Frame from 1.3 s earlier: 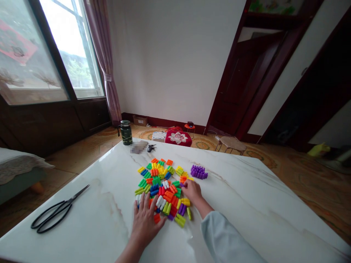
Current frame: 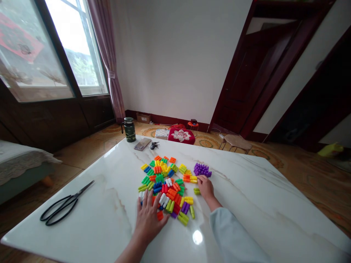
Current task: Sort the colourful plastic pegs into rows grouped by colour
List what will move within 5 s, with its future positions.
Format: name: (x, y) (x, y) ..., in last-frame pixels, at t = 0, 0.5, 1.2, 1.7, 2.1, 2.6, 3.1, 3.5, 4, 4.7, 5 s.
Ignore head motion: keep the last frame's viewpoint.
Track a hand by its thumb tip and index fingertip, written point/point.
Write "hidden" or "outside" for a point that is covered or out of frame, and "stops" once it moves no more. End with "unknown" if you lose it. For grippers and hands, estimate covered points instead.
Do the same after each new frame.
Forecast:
purple peg block: (185, 208) (185, 208) (184, 211) (185, 209) (208, 184) (206, 176) stops
right hand: (200, 179)/(195, 177) (196, 182)/(194, 183) (189, 213)/(183, 208) (187, 210)/(184, 210) (209, 185)/(208, 183) (205, 181)/(204, 180) (202, 183)/(198, 179) (203, 184)/(199, 180) (206, 183)/(202, 178) (197, 185)/(195, 182) (167, 209)/(165, 192)

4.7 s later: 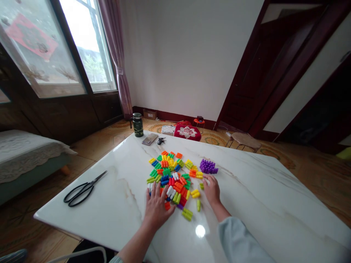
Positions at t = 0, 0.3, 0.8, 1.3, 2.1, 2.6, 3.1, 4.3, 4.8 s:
right hand: (204, 180)/(201, 177) (174, 200)/(172, 184) (185, 178)/(185, 172) (184, 196)/(177, 181) (179, 183)/(178, 179) (175, 165)/(170, 160) (170, 164)/(165, 156) (183, 179)/(183, 177) (187, 183)/(177, 174)

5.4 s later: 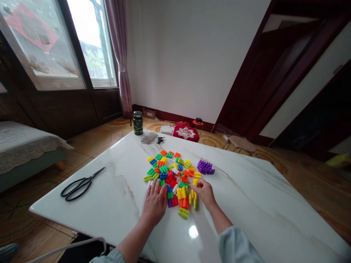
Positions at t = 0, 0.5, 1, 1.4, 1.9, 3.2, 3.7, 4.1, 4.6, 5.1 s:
yellow peg block: (196, 182) (209, 181) (201, 174) stops
yellow peg block: hidden hidden (190, 177) (190, 177) (190, 177) (206, 176) (209, 174) stops
right hand: (192, 185)/(198, 188) (211, 183)/(211, 182) (202, 176)/(201, 175) (204, 175)/(205, 175) (200, 178)/(198, 177) (204, 178)/(207, 175) (209, 177)/(210, 174) (209, 175)/(211, 173) (210, 176)/(210, 175) (182, 195)/(182, 187)

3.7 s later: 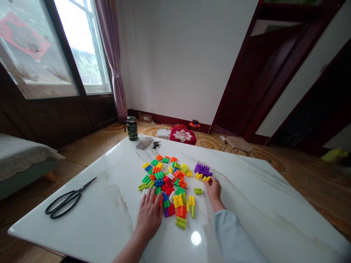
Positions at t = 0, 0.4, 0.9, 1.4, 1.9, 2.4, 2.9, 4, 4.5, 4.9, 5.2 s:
yellow peg block: (178, 201) (178, 201) (178, 201) (177, 200) (198, 191) (211, 186) (212, 185) (213, 178) stops
right hand: (206, 181)/(208, 178) (206, 178)/(209, 177) (207, 180)/(207, 179) (179, 203)/(179, 193) (202, 193)/(200, 192) (215, 189)/(214, 187) (213, 186)/(214, 184) (213, 182)/(214, 176) (213, 185)/(215, 176) (201, 199)/(195, 194) (197, 203)/(186, 196)

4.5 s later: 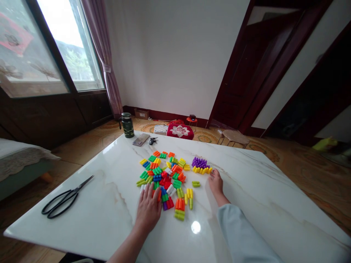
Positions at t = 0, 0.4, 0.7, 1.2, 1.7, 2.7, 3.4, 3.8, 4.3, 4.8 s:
yellow peg block: (187, 167) (187, 167) (187, 167) (185, 167) (180, 170) (178, 172) (198, 180) (197, 175) (196, 172) (196, 172)
lime green peg block: (196, 184) (196, 184) (196, 184) (196, 184) (196, 184) (196, 184) (196, 184) (193, 190) stops
right hand: (210, 177)/(212, 169) (199, 192)/(192, 187) (195, 195)/(184, 189) (186, 171)/(185, 163) (184, 174)/(181, 171) (182, 175)/(178, 171) (204, 180)/(200, 180) (202, 176)/(199, 174) (200, 182)/(194, 177) (198, 181)/(193, 174)

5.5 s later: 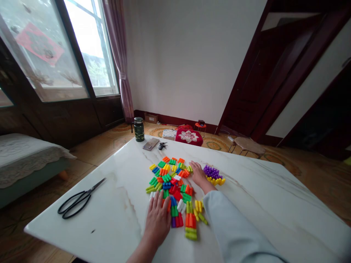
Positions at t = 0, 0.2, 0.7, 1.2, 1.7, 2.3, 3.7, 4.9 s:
yellow peg block: (190, 169) (191, 169) (196, 181) (219, 198) (224, 197) (220, 186) (216, 184) (216, 184)
yellow peg block: hidden hidden hidden (177, 170) (177, 170) (177, 170) (177, 170) (183, 176)
left hand: (167, 210)/(171, 197) (167, 210)/(171, 197) (167, 210)/(170, 197) (168, 209)/(170, 197) (168, 209)/(170, 197) (167, 209)/(170, 197) (172, 202)/(176, 193) (182, 180)/(185, 174)
right hand: (194, 174)/(189, 164) (191, 174)/(189, 164) (194, 176)/(194, 180) (220, 195)/(218, 194) (223, 199)/(227, 197) (219, 187)/(222, 184) (214, 203)/(209, 203) (213, 204)/(210, 203)

